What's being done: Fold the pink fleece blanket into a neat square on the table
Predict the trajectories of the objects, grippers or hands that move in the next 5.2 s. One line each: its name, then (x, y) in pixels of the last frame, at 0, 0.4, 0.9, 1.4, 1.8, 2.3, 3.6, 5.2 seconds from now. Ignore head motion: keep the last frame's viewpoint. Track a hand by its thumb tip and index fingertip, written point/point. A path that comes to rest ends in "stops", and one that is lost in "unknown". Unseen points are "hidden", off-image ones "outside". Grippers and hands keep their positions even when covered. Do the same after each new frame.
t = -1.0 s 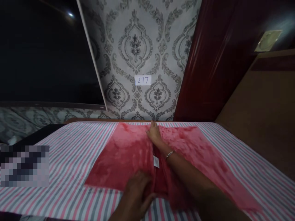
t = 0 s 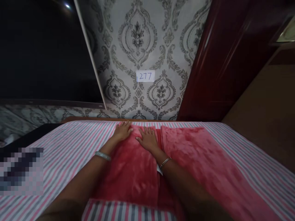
pink fleece blanket: (161, 163) (161, 163) (161, 163) (161, 163) (161, 163) (161, 163) (160, 157) (200, 160)
left hand: (131, 130)/(130, 124) (131, 130)/(129, 125) (132, 134)/(131, 127) (133, 148)/(131, 139) (166, 188)/(166, 168) (188, 203)/(184, 179) (98, 171)/(92, 162) (183, 93)/(181, 96)
right hand: (136, 137)/(140, 129) (140, 134)/(147, 127) (138, 148)/(145, 136) (147, 173)/(150, 154) (183, 185)/(181, 166) (198, 170)/(195, 155) (161, 197)/(159, 172) (211, 180)/(211, 158)

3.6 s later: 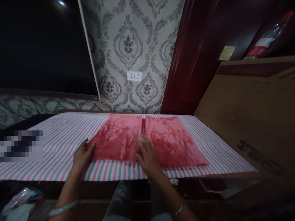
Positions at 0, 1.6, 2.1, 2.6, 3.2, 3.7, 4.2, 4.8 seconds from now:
pink fleece blanket: (143, 139) (165, 131) (172, 140) (173, 141) (152, 129) (134, 135) stops
left hand: (94, 143)/(88, 140) (155, 88)/(155, 91) (168, 122)/(168, 120) (156, 125)/(148, 123) (146, 118)/(142, 108) (116, 147)/(115, 139) (122, 163)/(126, 155) (126, 152)/(113, 142)
right hand: (139, 154)/(139, 141) (165, 135)/(168, 126) (201, 149)/(192, 146) (224, 155)/(222, 151) (181, 166)/(181, 149) (176, 139)/(176, 134) (170, 129)/(170, 129) (165, 132)/(167, 133)

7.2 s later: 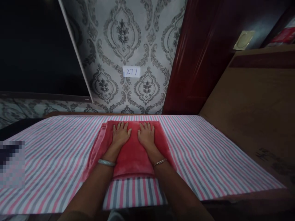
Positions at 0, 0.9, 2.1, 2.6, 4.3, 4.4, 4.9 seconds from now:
left hand: (129, 130)/(127, 124) (118, 127)/(116, 123) (141, 148)/(139, 137) (112, 146)/(109, 137) (122, 139)/(118, 132) (130, 152)/(127, 138) (125, 159)/(127, 144)
right hand: (140, 131)/(140, 124) (146, 128)/(147, 123) (145, 138)/(145, 130) (146, 138)/(146, 130) unknown

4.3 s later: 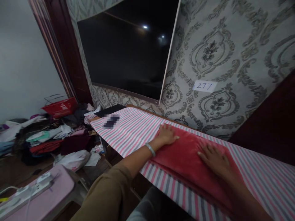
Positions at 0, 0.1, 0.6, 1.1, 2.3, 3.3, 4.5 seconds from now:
pink fleece blanket: (194, 160) (194, 160) (194, 160) (194, 160) (194, 153) (194, 156) (198, 156)
left hand: (180, 140)/(176, 132) (188, 154)/(185, 141) (181, 157)/(183, 146) (165, 147)/(166, 138) (155, 155)/(161, 150) (154, 150)/(155, 150) (164, 157)/(162, 155)

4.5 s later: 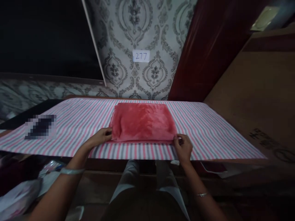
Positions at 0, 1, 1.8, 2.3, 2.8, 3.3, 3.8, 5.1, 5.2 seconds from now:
left hand: (117, 138)/(117, 137) (111, 134)/(112, 137) (113, 119)/(108, 122) (120, 110)/(117, 112) (117, 109)/(114, 111) (113, 128)/(116, 128) (111, 137)/(114, 134) (113, 138)/(112, 134) (114, 137)/(113, 134)
right hand: (175, 136)/(175, 136) (175, 134)/(176, 134) (171, 120)/(171, 126) (163, 111)/(164, 114) (164, 110)/(163, 114) (171, 130)/(172, 132) (176, 138)/(178, 138) (176, 134)/(176, 133) (176, 133)/(175, 132)

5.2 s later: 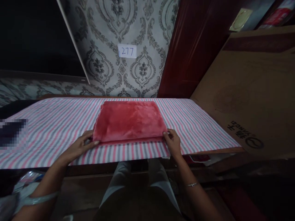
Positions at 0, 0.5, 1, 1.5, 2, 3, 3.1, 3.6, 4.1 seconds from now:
right hand: (165, 131)/(165, 131) (164, 131)/(165, 132) (164, 139)/(164, 140) (161, 140)/(163, 142) (161, 139)/(164, 142) (163, 136)/(162, 135) (163, 135)/(163, 135) (170, 130)/(167, 129) (166, 125)/(166, 129)

